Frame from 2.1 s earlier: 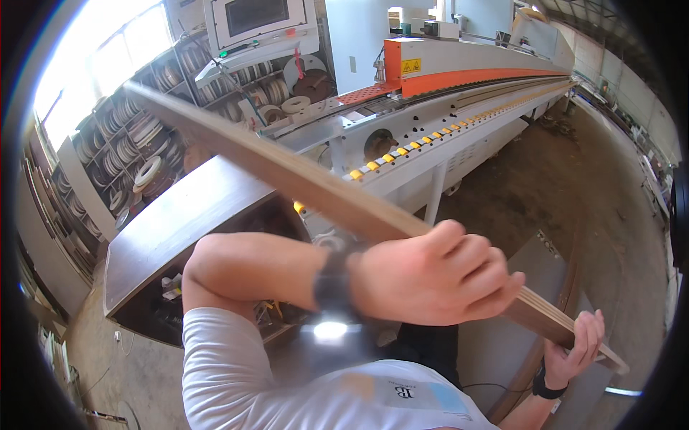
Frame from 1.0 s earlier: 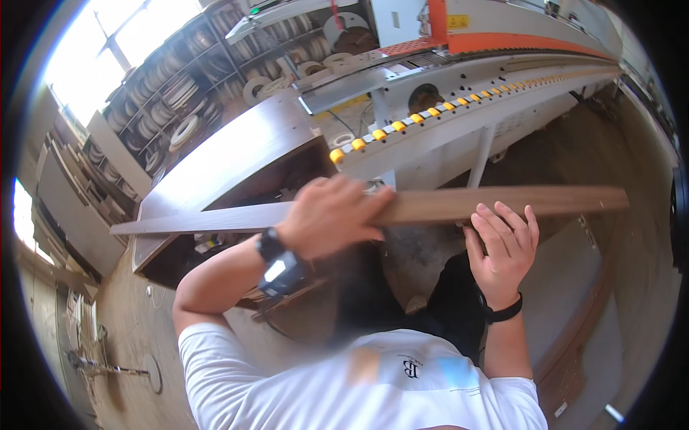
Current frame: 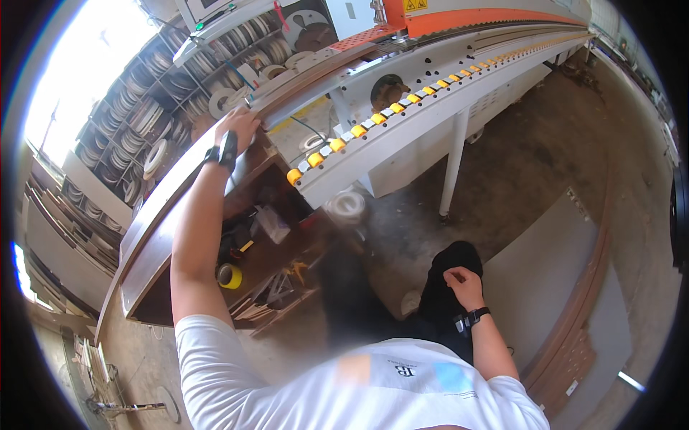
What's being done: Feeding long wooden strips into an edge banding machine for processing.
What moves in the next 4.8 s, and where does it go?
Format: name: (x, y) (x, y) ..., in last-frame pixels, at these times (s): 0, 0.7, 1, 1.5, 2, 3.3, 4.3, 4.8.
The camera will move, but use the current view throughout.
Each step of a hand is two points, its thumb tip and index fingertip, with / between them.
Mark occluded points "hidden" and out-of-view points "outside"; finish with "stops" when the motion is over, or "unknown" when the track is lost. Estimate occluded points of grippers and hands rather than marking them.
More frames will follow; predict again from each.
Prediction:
long brown wooden strip: (208, 145) (229, 125) (245, 112) (250, 106) (223, 132) (225, 131) (267, 99) (286, 90)
left hand: (257, 119)/(254, 115) (286, 91)/(280, 95) (312, 73)/(303, 76) (296, 86)/(279, 78) (282, 97)/(251, 96) (283, 99)/(258, 96) stops
right hand: (446, 273)/(447, 270) (449, 266)/(449, 271) (445, 266)/(445, 271) (459, 260)/(456, 266) (459, 262)/(457, 268) (466, 258)/(464, 270) stops

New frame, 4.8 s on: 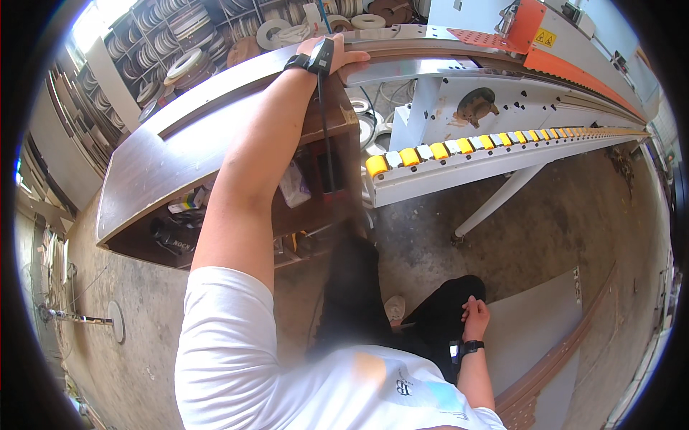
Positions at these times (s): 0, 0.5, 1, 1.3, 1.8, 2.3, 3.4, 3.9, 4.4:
long brown wooden strip: (375, 48) (395, 48) (414, 48) (430, 48) (465, 52) hidden hidden hidden hidden
long brown wooden strip: hidden hidden hidden hidden hidden (521, 393) (524, 390) (584, 393) hidden

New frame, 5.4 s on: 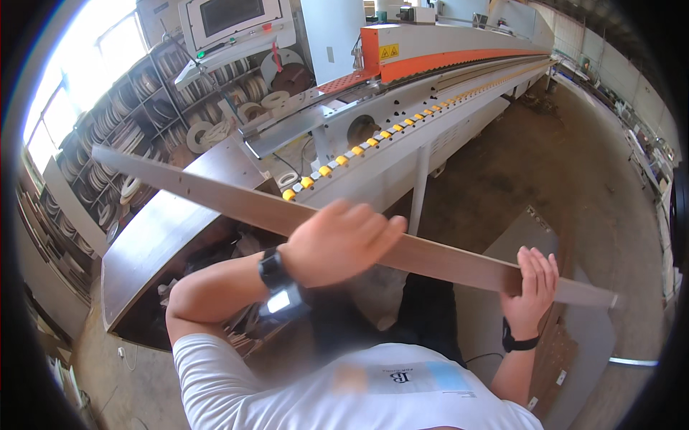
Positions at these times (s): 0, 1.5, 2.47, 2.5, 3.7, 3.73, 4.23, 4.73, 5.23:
long brown wooden strip: (382, 246) (221, 160) (213, 155) (212, 156) (237, 138) (236, 138) (206, 159) stops
left hand: (368, 238)/(393, 220) (180, 203)/(181, 190) (250, 145)/(247, 141) (250, 145)/(247, 141) (293, 116)/(279, 108) (289, 118)/(274, 110) (263, 133)/(241, 131) stops
right hand: (515, 272)/(523, 252) (413, 285)/(414, 279) (414, 280)/(417, 280) (414, 279)/(416, 281) (418, 277)/(418, 281) (419, 276)/(418, 281) (420, 277)/(420, 282) (425, 273)/(425, 279) (427, 273)/(427, 279)

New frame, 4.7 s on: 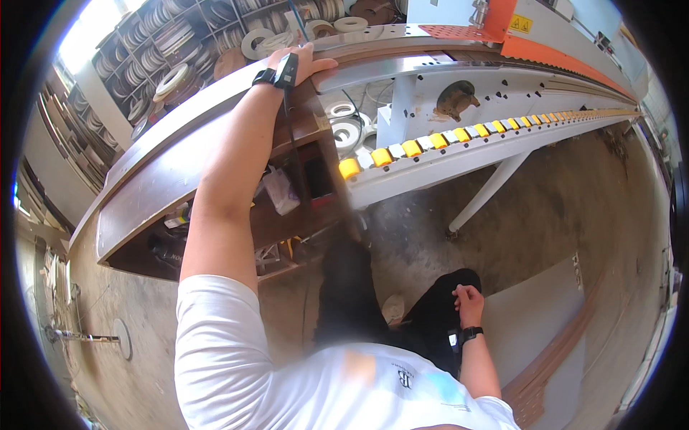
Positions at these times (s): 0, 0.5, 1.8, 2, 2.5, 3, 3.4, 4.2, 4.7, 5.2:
long brown wooden strip: (248, 80) (252, 78) (267, 69) (275, 64) (309, 55) (335, 52) (358, 50) (392, 48) (423, 47) (446, 51)
left hand: (335, 60)/(307, 50) (336, 60)/(308, 47) (336, 62)/(309, 48) (334, 61)/(310, 45) (329, 60)/(307, 46) (328, 58)/(308, 48) (327, 57)/(308, 49) (325, 56)/(308, 46) (339, 59)/(315, 39) (346, 50)/(338, 46)

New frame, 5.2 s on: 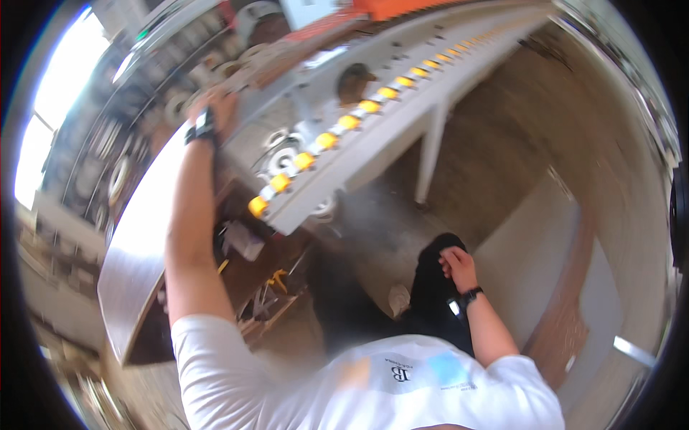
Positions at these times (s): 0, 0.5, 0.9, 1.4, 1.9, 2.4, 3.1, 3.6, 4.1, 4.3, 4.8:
long brown wooden strip: hidden (557, 302) (544, 327) (544, 325) (544, 326) (538, 330) (603, 265) (560, 183) (439, 299) (419, 292) (382, 299)
left hand: (229, 94)/(222, 94) (213, 96)/(209, 88) (210, 97)/(205, 88) (208, 97)/(204, 88) (211, 98)/(207, 90) (212, 99)/(208, 91) (219, 102)/(216, 91) (373, 158)/(399, 126) (415, 293)/(452, 282) (305, 283)/(327, 256) (361, 314)/(365, 264)
right hand: (444, 249)/(440, 252) (523, 303)/(526, 306) (521, 362)/(536, 365) (522, 359)/(538, 364) (525, 363)/(535, 366) (495, 383)/(517, 383) (569, 356)/(585, 353) (586, 343)/(603, 340) (545, 305)/(554, 303) (565, 284)/(574, 270) (467, 264)/(459, 257)

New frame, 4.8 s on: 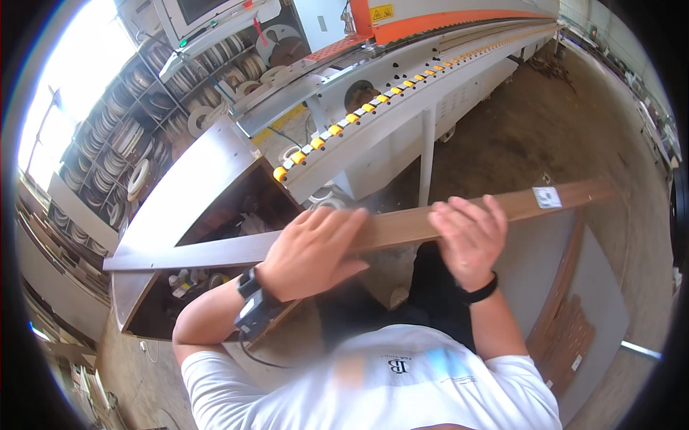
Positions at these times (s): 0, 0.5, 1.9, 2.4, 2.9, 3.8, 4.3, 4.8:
long brown wooden strip: (371, 231) (220, 178) (239, 116) (235, 114) (210, 136) (237, 116) (255, 106) (273, 97)
left hand: (357, 260)/(361, 209) (232, 184)/(237, 159) (288, 85)/(281, 89) (277, 94)/(265, 87) (255, 113)/(233, 108) (258, 113)/(237, 105) unknown
right hand: (448, 223)/(437, 211) (432, 247)/(434, 240) (436, 256)/(435, 259) (444, 253)/(441, 256) (445, 254)/(443, 257) (449, 247)/(448, 255) (451, 244)/(445, 254) (450, 244)/(446, 245)

